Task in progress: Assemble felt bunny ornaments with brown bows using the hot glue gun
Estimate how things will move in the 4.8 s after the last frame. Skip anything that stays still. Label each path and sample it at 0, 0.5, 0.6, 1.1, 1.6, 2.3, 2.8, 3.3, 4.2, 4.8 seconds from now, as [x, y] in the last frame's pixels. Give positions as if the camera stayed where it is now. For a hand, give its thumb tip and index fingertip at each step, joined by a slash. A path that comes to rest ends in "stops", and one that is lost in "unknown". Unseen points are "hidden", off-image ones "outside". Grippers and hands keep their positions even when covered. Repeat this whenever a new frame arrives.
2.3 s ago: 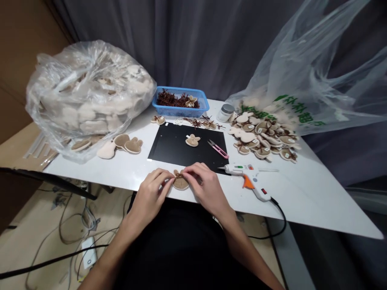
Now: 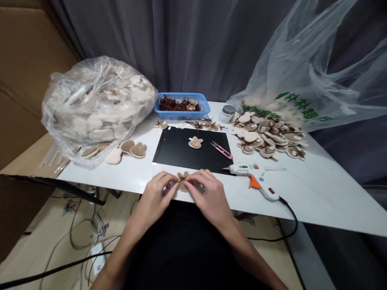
left hand: [178, 183]/[180, 186] [178, 184]/[181, 181] [178, 183]/[181, 181] [177, 182]/[180, 180] [183, 188]/[179, 173] [182, 188]/[180, 170] [186, 187]/[183, 171] [182, 185]/[179, 170] [181, 185]/[180, 171] [179, 182]/[178, 168]
right hand: [187, 180]/[185, 185] [191, 177]/[187, 177] [189, 177]/[185, 178] [185, 178]/[183, 182] [185, 179]/[183, 181] [185, 179]/[182, 175] [187, 180]/[188, 172] [186, 182]/[184, 170] [180, 178]/[179, 177] [179, 176]/[178, 174]

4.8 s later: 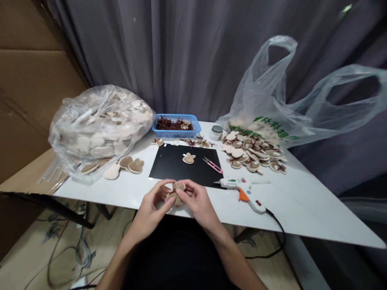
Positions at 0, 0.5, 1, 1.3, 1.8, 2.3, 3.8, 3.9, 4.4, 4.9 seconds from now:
brown felt bunny with bow: [177, 193] [175, 186] [175, 189] [174, 187] [174, 188] [174, 187] [172, 184] [172, 185] [170, 184] [170, 189]
white and orange hot glue gun: [244, 190] [244, 190] [238, 191] [214, 188] [205, 190] [206, 189] [213, 189] [217, 188] [254, 186] [255, 186]
left hand: [176, 196]/[175, 182] [172, 191]/[173, 179] [174, 191]/[174, 180] [173, 190]/[172, 179] [174, 191]/[172, 180] [174, 190]/[172, 180] [170, 187]/[168, 179] [171, 188]/[168, 179] [167, 190]/[166, 182] [173, 192]/[173, 187]
right hand: [176, 190]/[175, 188] [215, 180]/[222, 178] [234, 196]/[249, 197] [211, 196]/[220, 197] [207, 201]/[216, 204] [207, 202]/[216, 205] [209, 198]/[220, 202] [211, 196]/[224, 197] [249, 190]/[262, 194] [212, 152]/[216, 159]

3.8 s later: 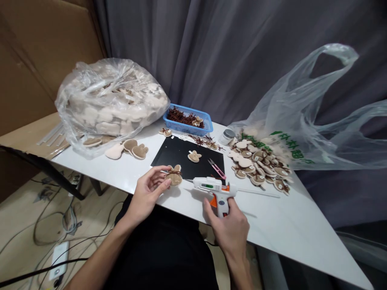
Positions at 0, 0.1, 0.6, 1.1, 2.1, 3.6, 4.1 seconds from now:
brown felt bunny with bow: [175, 176] [174, 176] [172, 175] [170, 180] [176, 183] [181, 187] [181, 187]
white and orange hot glue gun: [218, 190] [222, 191] [255, 197] [257, 198] [264, 201] stops
left hand: [173, 179]/[171, 170] [173, 179]/[171, 170] [168, 180]/[168, 172] [173, 184]/[173, 178] [175, 187]/[176, 180] [178, 190]/[180, 182] [180, 190]/[185, 179]
right hand: [207, 198]/[217, 204] [210, 196]/[222, 200] [247, 199]/[257, 205] [221, 153]/[223, 161] unknown

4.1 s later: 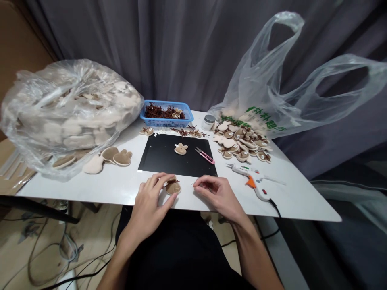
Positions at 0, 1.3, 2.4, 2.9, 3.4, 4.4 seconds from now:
small white tag: [195, 187] [180, 189] [179, 189] [178, 190] hidden hidden
right hand: [194, 186]/[194, 189] [182, 187]/[182, 188] [185, 205]/[178, 188] [184, 204]/[175, 187] [182, 205]/[175, 186] [180, 208]/[177, 186]

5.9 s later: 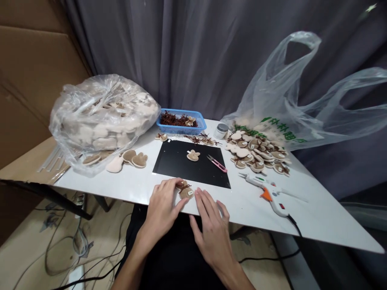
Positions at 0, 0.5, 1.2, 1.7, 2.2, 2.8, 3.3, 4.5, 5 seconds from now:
brown felt bunny with bow: [186, 191] [189, 191] [190, 192] [191, 189] [237, 150] [254, 138] hidden hidden hidden
left hand: [185, 196]/[184, 184] [187, 196]/[190, 181] [186, 198]/[190, 177] [186, 194]/[186, 176] [184, 189]/[186, 179] [185, 192]/[188, 185] stops
right hand: [196, 213]/[193, 193] [197, 201]/[196, 185] [192, 196]/[190, 184] [190, 197]/[193, 184] [235, 151]/[239, 144] [251, 135]/[253, 133] [256, 133]/[253, 135] [367, 63]/[318, 82] [243, 166]/[243, 162]

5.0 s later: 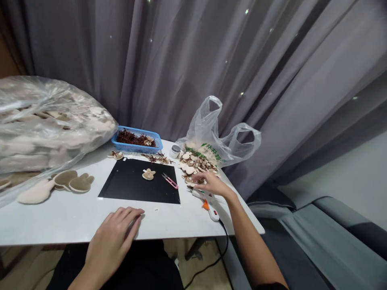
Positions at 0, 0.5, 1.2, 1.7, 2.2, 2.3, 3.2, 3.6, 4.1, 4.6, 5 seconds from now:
left hand: [140, 219]/[144, 214] [139, 218]/[143, 214] [139, 216]/[142, 213] [137, 217]/[142, 213] [138, 215]/[142, 210] [139, 215]/[144, 209] [154, 217]/[162, 217] [106, 207]/[115, 203] [119, 234]/[128, 245] [131, 231]/[136, 212] [133, 232]/[138, 208]
right hand: [191, 187]/[191, 183] [197, 171]/[199, 169] [192, 171]/[191, 177] [199, 163]/[197, 170] [234, 163]/[217, 160] [234, 166]/[215, 160] [184, 198]/[166, 188] [173, 196]/[173, 187] [145, 233]/[131, 220] [139, 235]/[132, 228] [145, 237]/[133, 239]

